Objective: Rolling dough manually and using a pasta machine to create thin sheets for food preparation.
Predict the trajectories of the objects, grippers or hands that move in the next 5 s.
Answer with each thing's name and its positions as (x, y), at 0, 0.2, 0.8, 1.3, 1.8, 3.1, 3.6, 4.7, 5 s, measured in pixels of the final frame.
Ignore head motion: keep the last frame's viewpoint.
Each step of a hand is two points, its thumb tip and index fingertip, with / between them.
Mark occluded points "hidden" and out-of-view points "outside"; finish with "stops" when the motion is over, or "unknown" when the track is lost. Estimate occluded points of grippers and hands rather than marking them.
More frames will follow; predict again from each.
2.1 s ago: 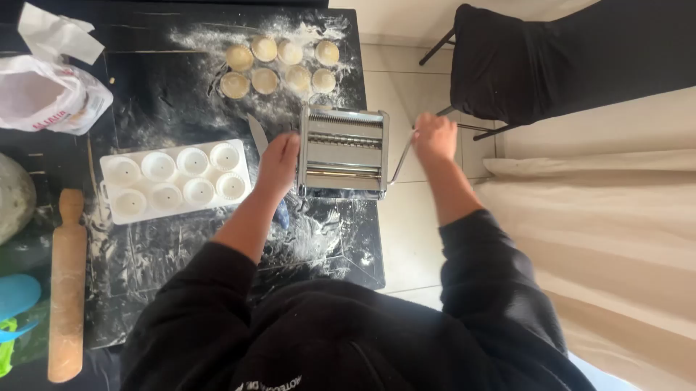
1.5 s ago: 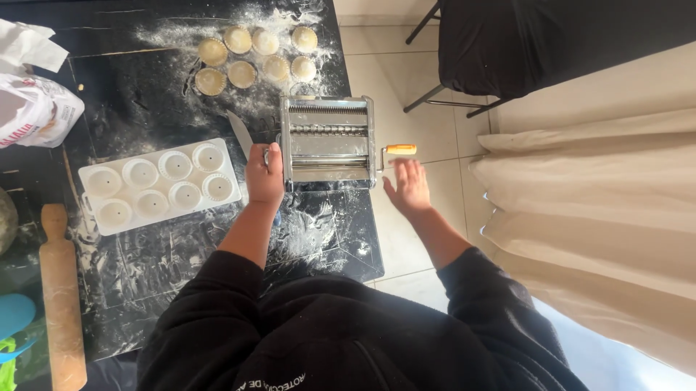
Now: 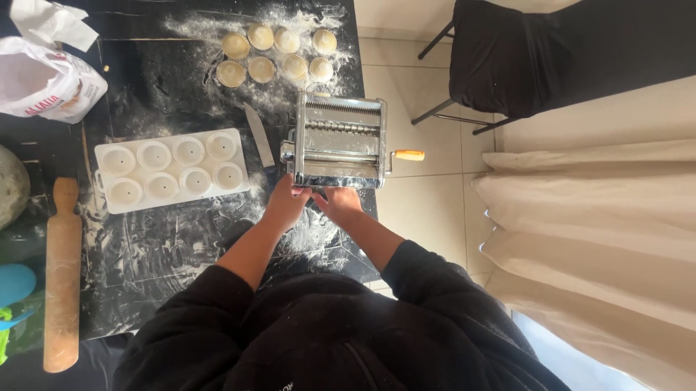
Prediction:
pale dough sheet: hidden hidden (318, 213) (328, 221) (347, 192) (236, 260) (245, 262) (219, 263) (221, 256)
left hand: (309, 188)/(296, 174) (313, 182)/(306, 179) (317, 220)/(310, 222) (316, 214)/(313, 220) (317, 200)/(314, 193) (235, 283)/(220, 248) (209, 260)/(207, 252) (214, 287)/(192, 254) (238, 279)/(227, 246)
right hand: (311, 196)/(319, 188) (328, 189)/(333, 185) (328, 231)/(322, 219) (348, 222)/(343, 191) (379, 168)/(378, 170) (244, 294)/(242, 249) (265, 244)/(272, 218) (224, 291)/(236, 244) (234, 289)/(240, 245)

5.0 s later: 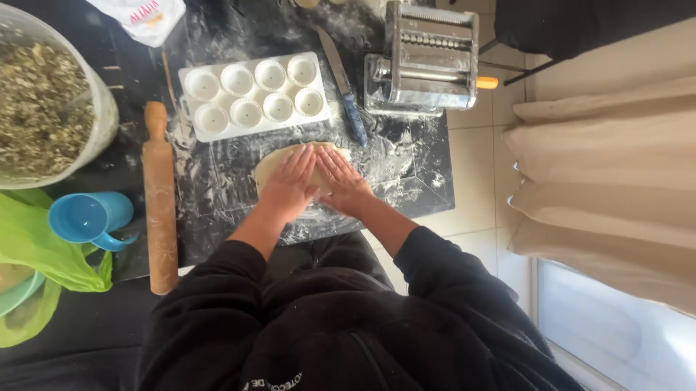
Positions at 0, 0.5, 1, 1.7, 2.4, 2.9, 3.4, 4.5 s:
pale dough sheet: (304, 166) (306, 175) (305, 187) (433, 85) (479, 12) (473, 15) (471, 15) (463, 32)
pasta machine crank with orange grip: (484, 83) (484, 83) (484, 83) (484, 83) (496, 56) (466, 89) (475, 123) (520, 50)
left hand: (320, 189)/(313, 153) (281, 184)/(271, 157) (286, 187)/(276, 162) (425, 84)/(432, 78) (468, 3)/(475, 8) (464, 9)/(470, 8) (462, 10)/(470, 9) (457, 32)/(458, 30)
right hand: (315, 200)/(321, 157) (332, 171)/(339, 147) (325, 174)/(326, 168) (469, 106)/(442, 89) (492, 66)/(493, 50) (462, 108)/(471, 74) (482, 139)/(483, 137) (533, 37)/(537, 33)

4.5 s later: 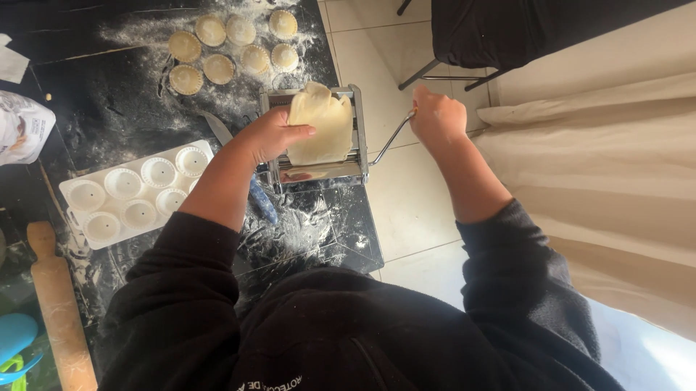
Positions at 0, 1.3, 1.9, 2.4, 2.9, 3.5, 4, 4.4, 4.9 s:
pale dough sheet: (323, 127) (326, 129) (324, 135) (320, 133) (311, 147) stops
pasta machine crank with orange grip: (402, 125) (387, 196) (411, 158) (392, 116) (379, 151) (386, 192) (412, 178) (406, 133) (379, 130)
left hand: (314, 131)/(320, 123) (317, 124)/(323, 106) (317, 117)/(324, 114) (308, 127)/(306, 115) (278, 121)/(265, 99) (278, 124)/(266, 111) (279, 127)/(266, 110) (279, 132)/(264, 116) (276, 134)/(259, 118)
right hand: (417, 107)/(419, 103) (397, 216)/(400, 210) (426, 150)/(429, 148) (404, 100)/(403, 97) (382, 143)/(383, 141) (394, 211)/(398, 205) (426, 182)/(429, 180) (418, 117)/(423, 117) (388, 114)/(388, 113)

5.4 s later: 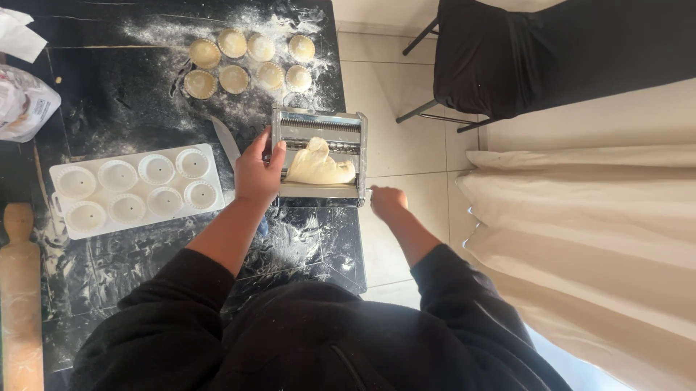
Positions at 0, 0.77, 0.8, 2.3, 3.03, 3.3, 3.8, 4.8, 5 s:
pasta machine crank with orange grip: (371, 189) (396, 222) (398, 223) (371, 196) (401, 211) (405, 176) (381, 154) (403, 210) (405, 178)
right hand: (375, 200)/(376, 196) (407, 237)/(412, 232) (410, 235)/(414, 231) (375, 200)/(380, 195) (411, 225)/(420, 221) (422, 167)/(427, 167) (392, 141)/(392, 140) (414, 224)/(421, 221) (422, 170)/(426, 168)

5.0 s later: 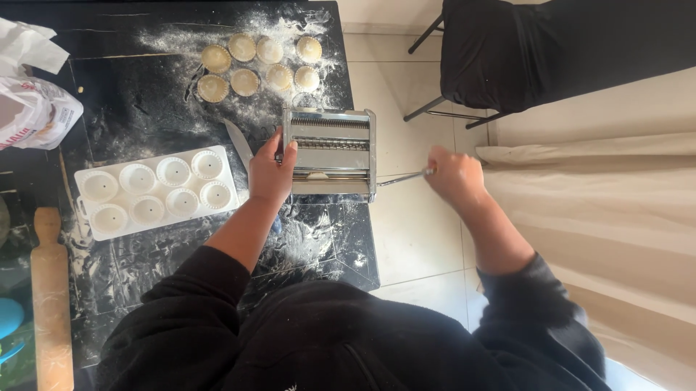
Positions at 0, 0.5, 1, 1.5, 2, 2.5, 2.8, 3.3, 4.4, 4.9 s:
pale dough sheet: (318, 176) (318, 176) (318, 176) (318, 176) (318, 176) (318, 176) (318, 176) (300, 210) (327, 247) (333, 162)
pasta machine crank with orange grip: (413, 175) (390, 147) (383, 211) (411, 198) (399, 141) (400, 135) (412, 134) stops
left hand: (294, 144)/(282, 127) (294, 145)/(280, 128) (291, 141)/(283, 128) (257, 148)/(275, 160) (274, 152)/(270, 161) (272, 146)/(270, 159) (256, 150)/(270, 163) (278, 204)/(273, 202) (322, 228)/(315, 221) (322, 140)/(339, 144)
right hand: (430, 167)/(434, 164) (401, 131)/(402, 130) (385, 225)/(388, 220) (426, 194)/(434, 199) (408, 121)/(415, 120) (409, 131)/(417, 101) (414, 171)/(414, 166) (299, 217)/(303, 197) (349, 235)/(347, 196) (335, 120)/(335, 113)

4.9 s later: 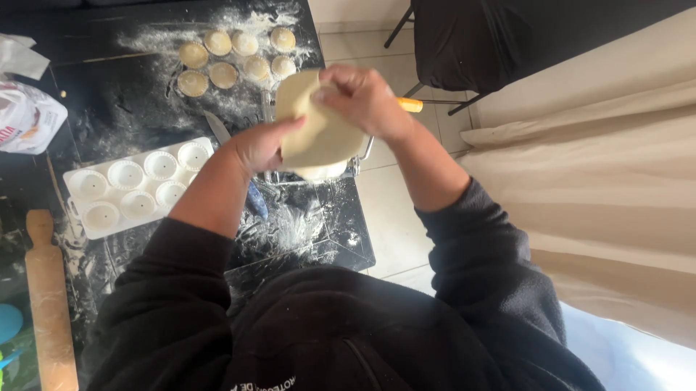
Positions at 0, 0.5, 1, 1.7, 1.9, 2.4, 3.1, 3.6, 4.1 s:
pale dough sheet: (316, 128) (318, 105) (317, 109) (318, 122) stops
pasta machine crank with orange grip: (405, 104) (405, 104) (405, 104) (405, 104) (405, 104) (405, 104) (374, 127) (378, 195) (407, 172)
left hand: (307, 119)/(325, 127) (295, 54)/(333, 72) (298, 66)/(326, 86) (300, 91)/(325, 106) (303, 96)/(328, 110) (310, 109)/(324, 132) (308, 109)/(309, 138) (310, 96)/(322, 117) (309, 97)/(329, 109)
right hand: (318, 96)/(317, 91) (328, 150)/(319, 137) (324, 159)/(321, 139) (337, 161)/(339, 151) (336, 162)/(339, 152) (366, 155)/(364, 134) (376, 146)/(389, 123) (384, 214)/(394, 210) (416, 180)/(428, 183)

